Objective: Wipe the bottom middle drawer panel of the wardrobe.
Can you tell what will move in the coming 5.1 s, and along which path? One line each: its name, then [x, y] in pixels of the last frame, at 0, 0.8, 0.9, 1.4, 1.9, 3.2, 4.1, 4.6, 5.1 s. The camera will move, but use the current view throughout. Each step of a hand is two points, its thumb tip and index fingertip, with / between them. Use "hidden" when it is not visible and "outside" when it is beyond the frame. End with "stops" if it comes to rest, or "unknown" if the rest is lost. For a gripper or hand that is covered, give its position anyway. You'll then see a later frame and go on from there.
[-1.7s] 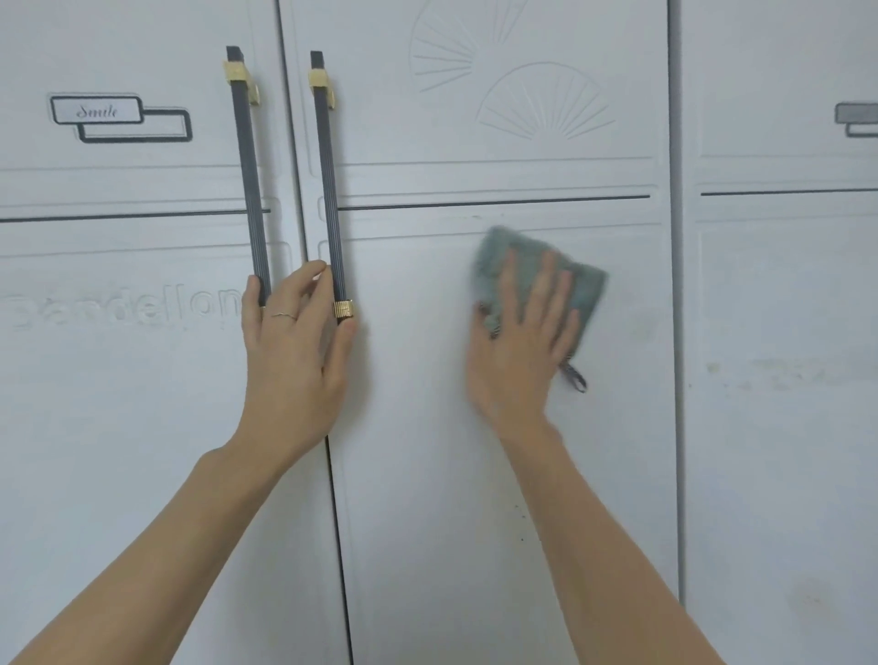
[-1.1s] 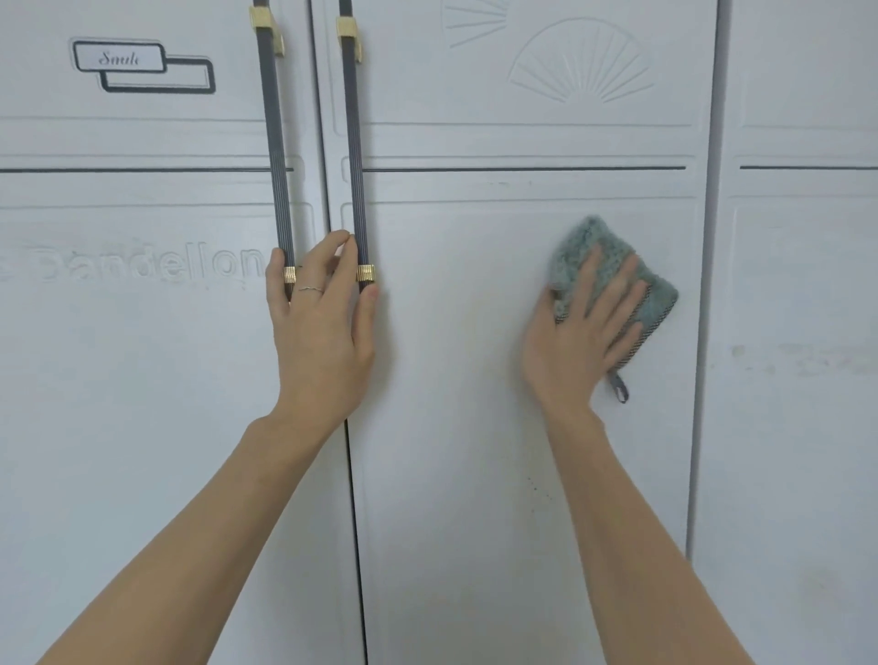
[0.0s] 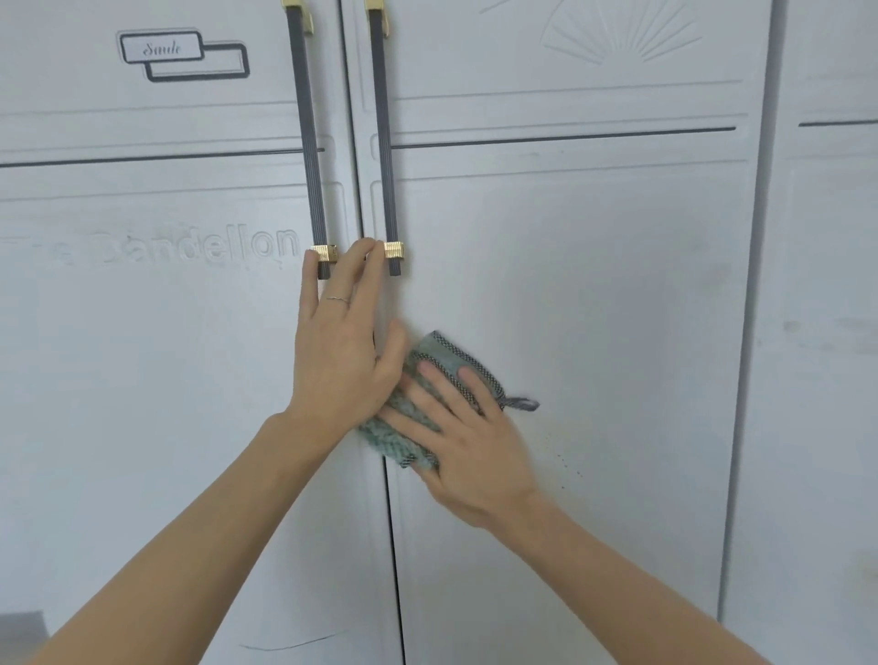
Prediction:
teal cleaning cloth: [432, 400] [444, 443] [510, 396] [459, 469] [645, 429] [489, 503] [678, 396] [572, 484] [487, 460]
left hand: [387, 312]/[374, 246] [387, 373]/[391, 331] [390, 374]/[392, 331] [392, 408]/[388, 355] [405, 411]/[392, 354] [403, 405]/[401, 365] [431, 416]/[413, 364] [432, 450]/[418, 394] [408, 520]/[411, 471]
right hand: [410, 446]/[386, 397] [428, 483]/[403, 438] [487, 434]/[474, 377] [433, 509]/[419, 448] [585, 428]/[633, 391] [483, 542]/[452, 490] [626, 409]/[656, 359] [530, 517]/[540, 453] [450, 493]/[452, 437]

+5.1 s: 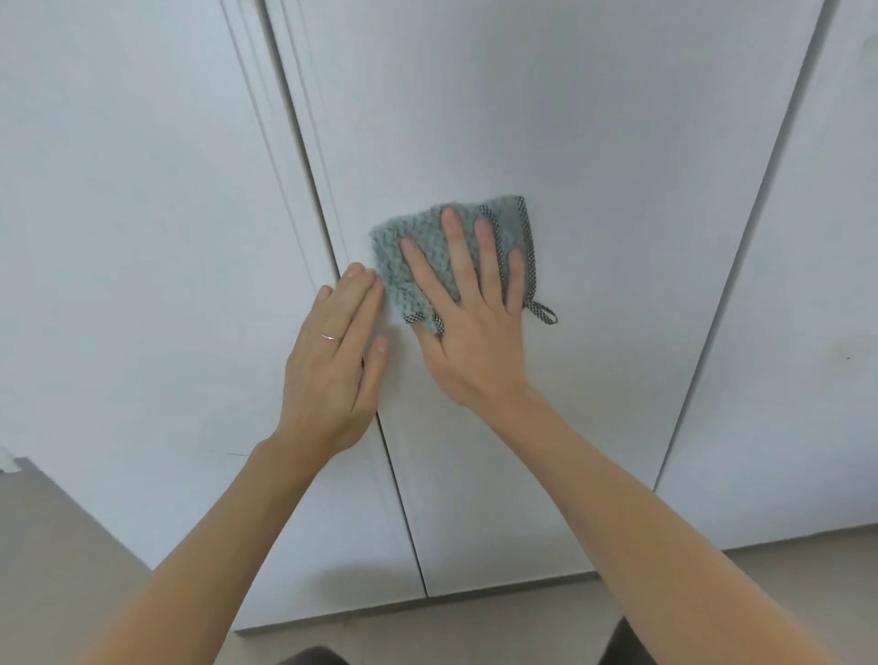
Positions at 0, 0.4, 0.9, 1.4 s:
teal cleaning cloth: [456, 261] [448, 496] [586, 328] [642, 361]
left hand: [369, 329]/[367, 278] [367, 398]/[376, 352] [443, 388]/[439, 334] [447, 396]/[449, 350]
right hand: [414, 300]/[413, 235] [441, 518]/[416, 484] [542, 341]/[571, 299] [595, 357]/[661, 347]

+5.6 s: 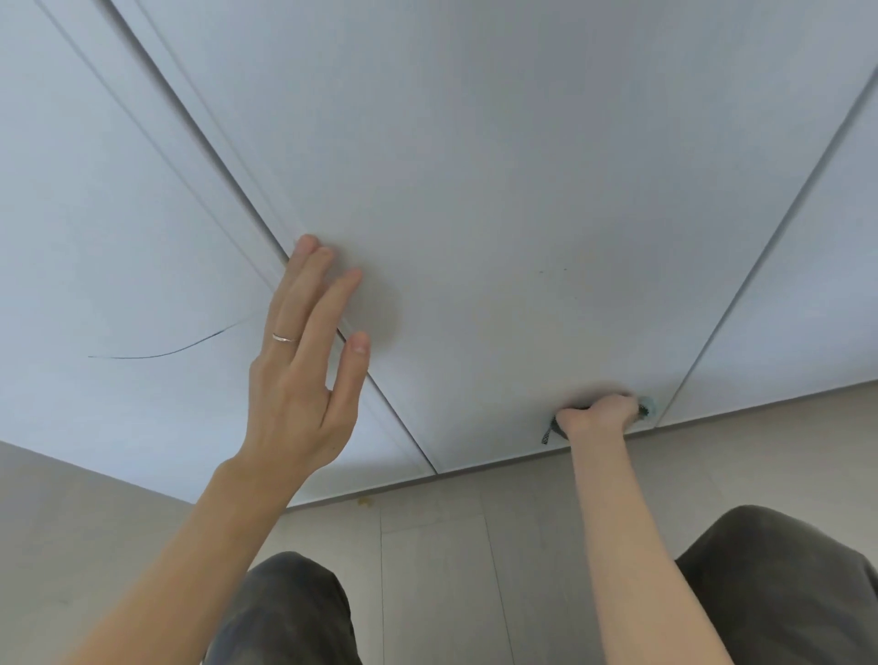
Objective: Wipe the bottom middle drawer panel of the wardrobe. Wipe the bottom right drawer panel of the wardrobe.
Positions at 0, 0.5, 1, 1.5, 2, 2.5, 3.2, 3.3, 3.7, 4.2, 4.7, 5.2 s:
teal cleaning cloth: hidden hidden [345, 59] outside [514, 380] [464, 433] [514, 322] [459, 234] [410, 224] outside [369, 169] [563, 140]

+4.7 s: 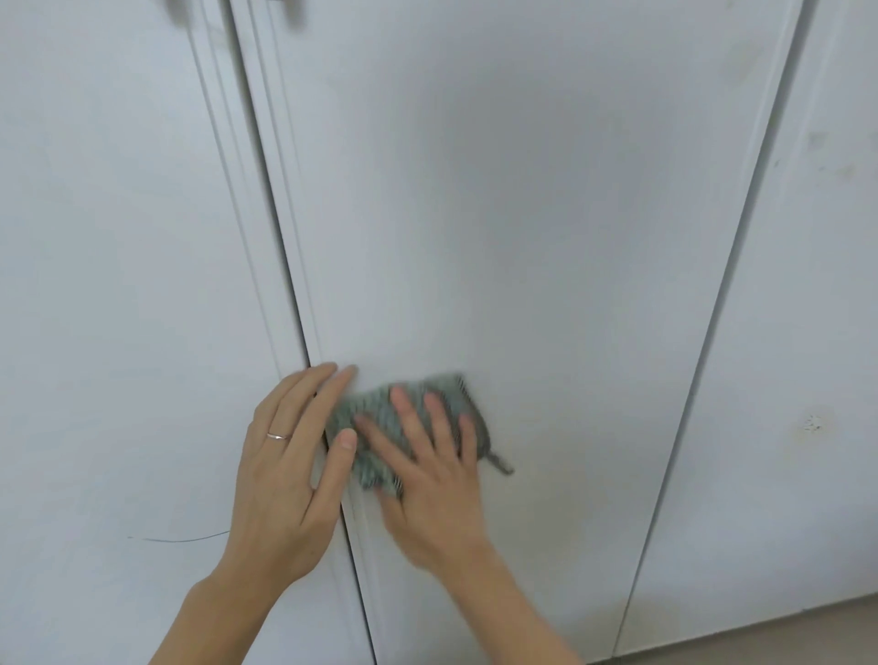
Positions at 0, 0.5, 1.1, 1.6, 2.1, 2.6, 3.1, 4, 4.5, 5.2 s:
teal cleaning cloth: [407, 429] [524, 430] [402, 162] [719, 99] [613, 229] [404, 481] [608, 405] [816, 258] outside [866, 362]
left hand: [340, 429]/[342, 370] [345, 435]/[337, 377] [326, 205]/[303, 135] [581, 203]/[575, 143] [515, 249]/[507, 188] [344, 481]/[342, 422] [501, 420]/[502, 360] [767, 259]/[761, 200] [766, 322]/[753, 280] [741, 356]/[736, 317]
right hand: [374, 471]/[364, 406] [470, 441]/[506, 389] [369, 214]/[354, 129] [649, 134]/[695, 41] [548, 265]/[591, 187] [385, 517]/[363, 466] [568, 406]/[632, 372] [756, 283]/[782, 222] [843, 284]/outside [803, 372]/[877, 326]

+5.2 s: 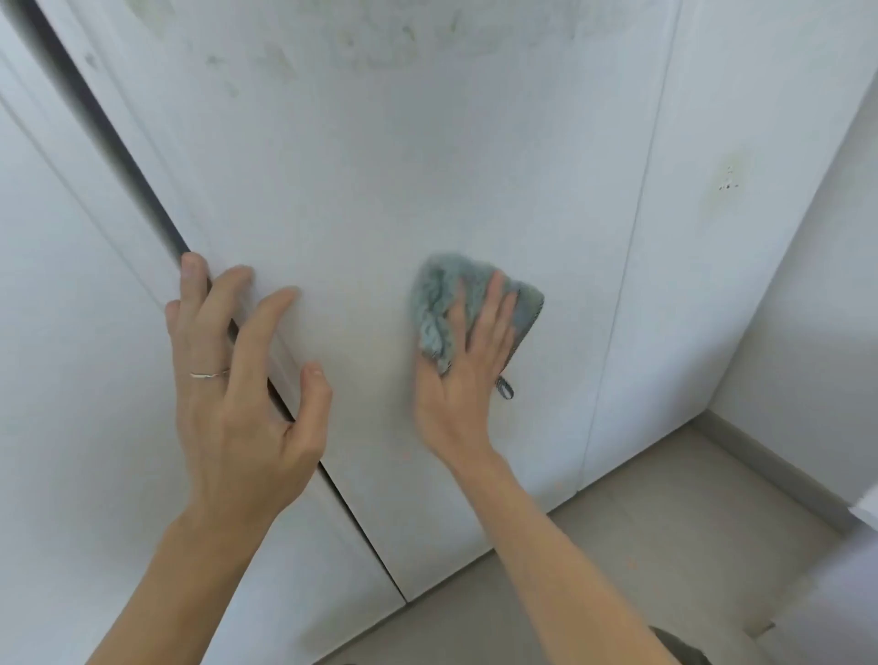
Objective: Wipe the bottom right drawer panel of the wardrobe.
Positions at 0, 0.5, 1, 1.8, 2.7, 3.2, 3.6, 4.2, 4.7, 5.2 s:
teal cleaning cloth: [473, 313] [381, 369] [587, 147] outside outside outside outside outside [239, 149] [651, 131]
left hand: [296, 354]/[281, 300] [284, 367]/[280, 311] [295, 375]/[288, 317] [114, 81]/outside outside outside outside outside outside [148, 138]/[142, 62]
right hand: [425, 333]/[469, 268] [314, 395]/[359, 331] [542, 129]/[611, 98] outside outside outside [283, 23]/outside outside [204, 216]/[148, 110] [618, 117]/[680, 110]

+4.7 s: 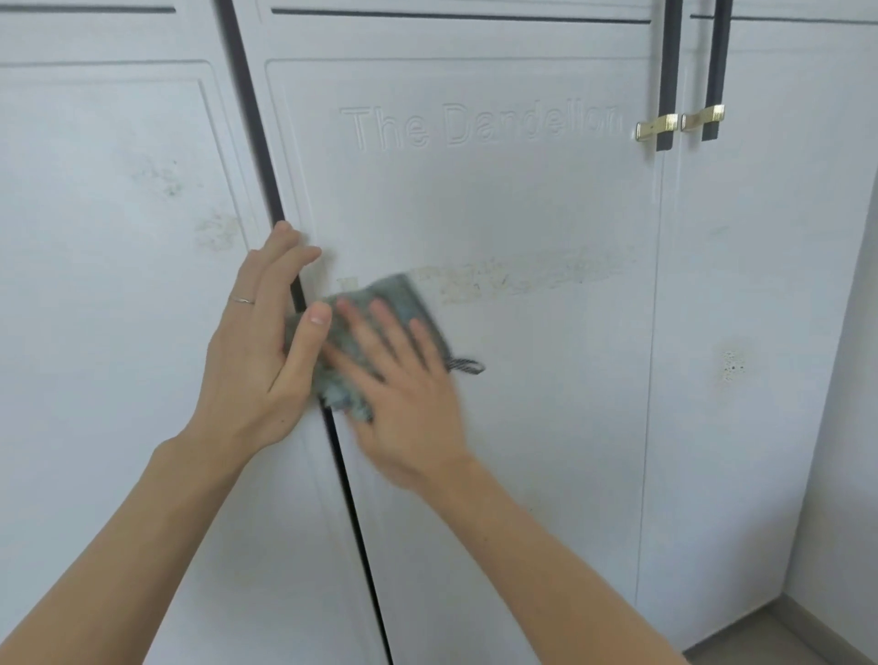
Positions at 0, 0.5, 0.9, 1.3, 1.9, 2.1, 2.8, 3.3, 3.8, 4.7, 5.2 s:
teal cleaning cloth: [370, 346] [645, 334] [386, 471] [619, 435] [511, 483] [605, 448] [615, 477] [493, 550] [473, 605] [463, 638] [551, 644]
left hand: [315, 298]/[315, 249] [337, 351]/[337, 308] [356, 443]/[354, 396] [368, 478]/[365, 431] [372, 516]/[370, 469] [375, 517]/[373, 469] [390, 510]/[380, 462] [387, 514]/[378, 464] [385, 514]/[374, 465] [397, 604]/[393, 552] [405, 614]/[401, 567]
right hand: [342, 382]/[329, 326] [617, 325]/[666, 320] [334, 517]/[328, 458] [595, 433]/[642, 429] [469, 493]/[506, 452] [582, 442]/[629, 443] [588, 462]/[631, 472] [454, 542]/[516, 534] [449, 581]/[509, 593] [433, 606]/[487, 622] [518, 636]/[534, 626]

